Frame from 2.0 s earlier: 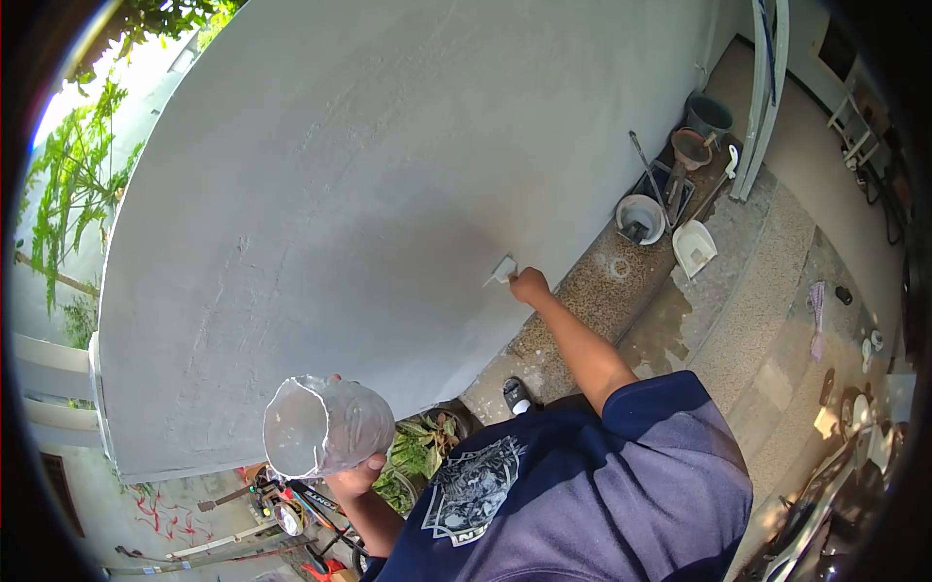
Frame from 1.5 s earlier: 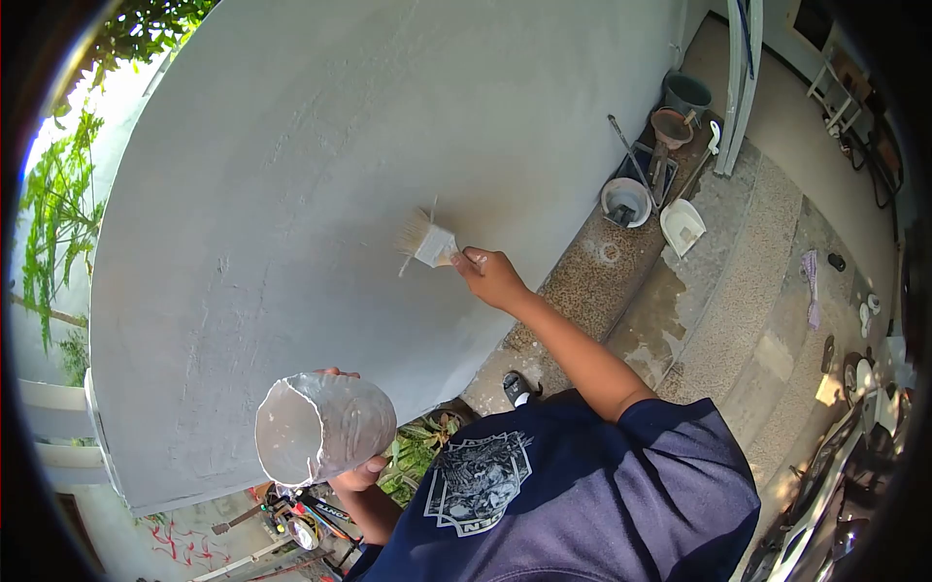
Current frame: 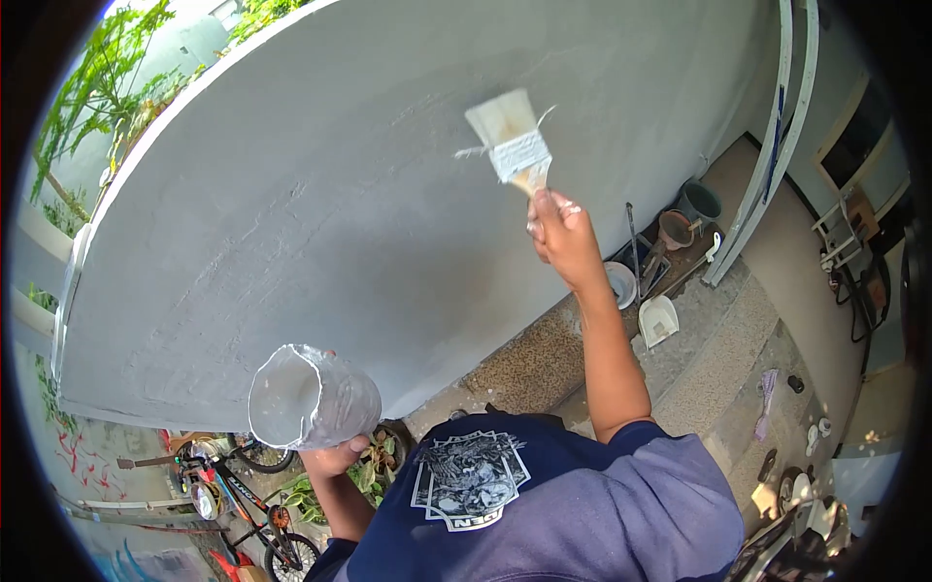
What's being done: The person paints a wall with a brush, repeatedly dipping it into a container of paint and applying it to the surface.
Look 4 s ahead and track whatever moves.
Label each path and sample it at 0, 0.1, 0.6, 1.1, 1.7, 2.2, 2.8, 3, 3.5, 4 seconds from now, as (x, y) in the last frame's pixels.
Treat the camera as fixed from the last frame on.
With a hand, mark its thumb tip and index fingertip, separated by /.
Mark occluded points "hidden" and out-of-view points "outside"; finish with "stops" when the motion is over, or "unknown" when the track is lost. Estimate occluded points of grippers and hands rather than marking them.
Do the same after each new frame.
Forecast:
paintbrush with orange-tipped handle: (520, 156) (508, 137) (511, 317) (475, 196) (471, 290) (453, 266) (459, 194) (458, 230) (502, 340) (479, 231)
cut plastic paint container: (313, 399) (317, 398) (325, 433) (352, 410) (322, 397) (315, 392) (314, 402) (381, 418) (491, 496) hidden
left hand: (367, 443)/(312, 364) (371, 444)/(315, 360) (377, 469)/(336, 406) (402, 456)/(366, 391) (355, 451)/(339, 377) (329, 442)/(325, 369) (350, 444)/(317, 369) (436, 446)/(376, 396) (559, 488)/(499, 477) unknown
right hand: (531, 202)/(528, 232) (519, 191)/(517, 222) (509, 316)/(517, 330) (495, 235)/(491, 264) (487, 310)/(486, 320) (463, 287)/(461, 313) (478, 239)/(468, 261) (477, 261)/(476, 276) (502, 335)/(514, 349) (492, 275)/(487, 290)

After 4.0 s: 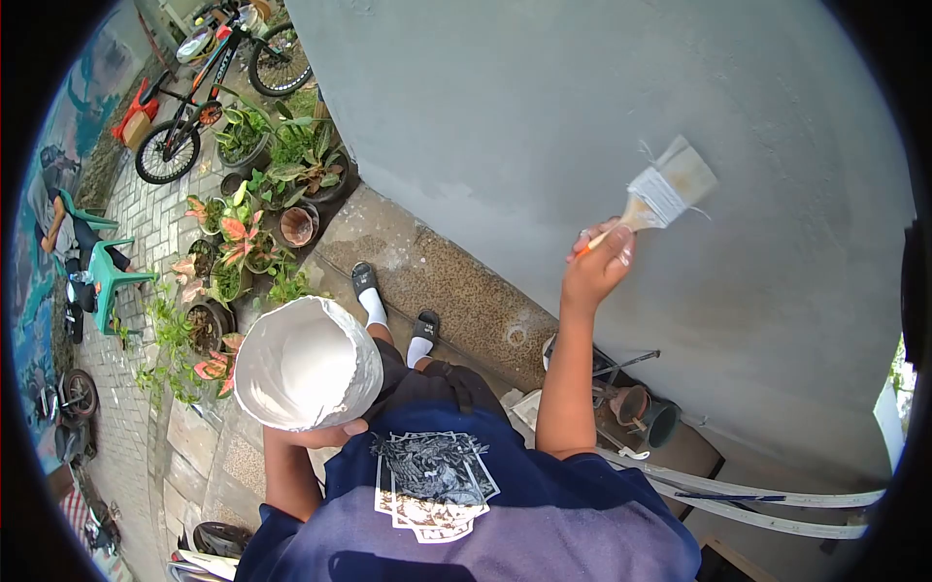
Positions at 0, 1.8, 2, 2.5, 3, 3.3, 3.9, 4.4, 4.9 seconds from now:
paintbrush with orange-tipped handle: (657, 196) (582, 219) (642, 202) (513, 262) (669, 193) (540, 232) (518, 301) (388, 422) (213, 581)
cut plastic paint container: hidden (266, 368) (256, 340) (246, 382) (288, 396) (295, 409) (273, 389) (192, 391) (189, 437)
right hand: (609, 223)/(587, 221) (580, 243)/(560, 258) (617, 234)/(594, 231) (522, 254)/(517, 261) (641, 230)/(610, 241) (530, 247)/(518, 260) (520, 332)/(517, 330) (448, 470)/(463, 445) outside

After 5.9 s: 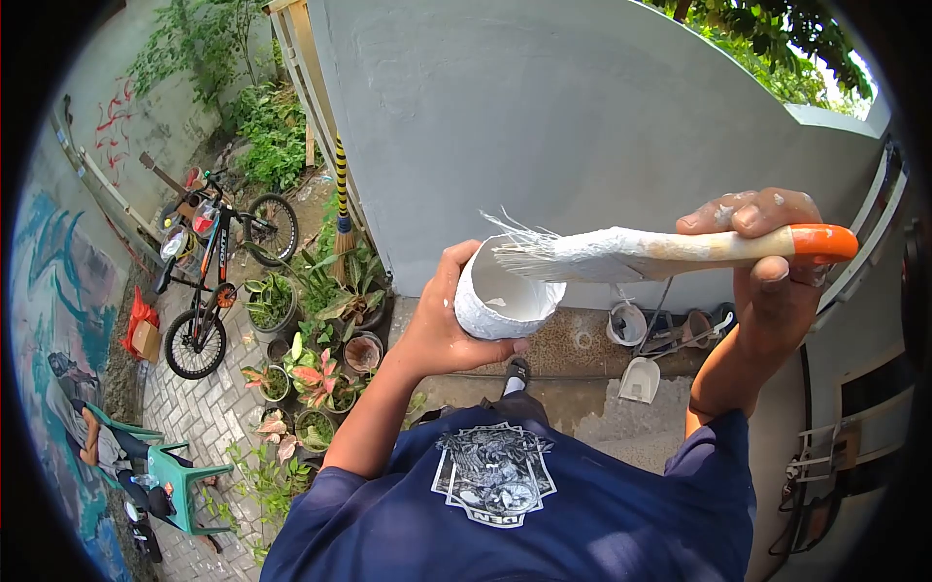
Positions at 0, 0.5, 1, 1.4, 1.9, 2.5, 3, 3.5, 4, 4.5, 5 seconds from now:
paintbrush with orange-tipped handle: (626, 255) (541, 265) (547, 258) (538, 265) (515, 258) (489, 218) (481, 205) (468, 188) (470, 186) (547, 146) (491, 238)
cut plastic paint container: (507, 291) (516, 283) (512, 268) (513, 271) (493, 268) (469, 250) (456, 240) (453, 230) (449, 228) (409, 244) (296, 295)
left hand: (524, 344)/(494, 249) (536, 337)/(500, 242) (535, 322)/(498, 232) (531, 325)/(497, 234) (512, 320)/(478, 231) (489, 304)/(454, 214) (476, 290)/(439, 204) (473, 281)/(436, 195) (472, 279)/(432, 194) (431, 290)/(391, 219) (330, 315)/(286, 287)
right hand: (770, 287)/(741, 219) (589, 309)/(592, 274) (580, 329)/(577, 310) (575, 334)/(573, 310) (561, 332)/(563, 306) (532, 290)/(533, 263) (521, 272)/(523, 235) (505, 247)/(511, 206) (521, 237)/(530, 197) (618, 157)/(603, 150) (502, 275)/(495, 269)

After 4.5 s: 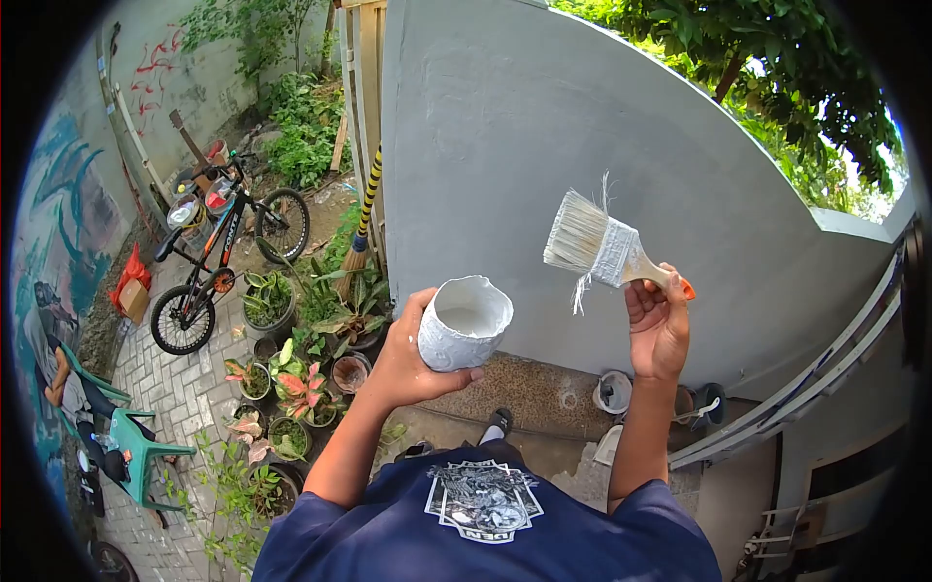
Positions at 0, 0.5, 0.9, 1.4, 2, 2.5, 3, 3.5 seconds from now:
paintbrush with orange-tipped handle: (615, 252) (523, 311) (463, 330) (407, 325) (398, 326) (408, 294) (403, 333) (406, 301)
cut plastic paint container: (465, 323) (322, 335) (318, 362) (353, 378) (363, 392) stops
left hand: (478, 373)/(449, 292) (356, 364)/(312, 322) (355, 366)/(328, 355) (374, 366)/(343, 373) (380, 385)/(352, 391) stops
right hand: (678, 282)/(663, 267) (528, 349)/(520, 341) (460, 347)/(456, 347) (406, 332)/(403, 336) (399, 326)/(397, 332) (405, 303)/(405, 308) (405, 333)/(405, 339) (406, 309)/(406, 314)

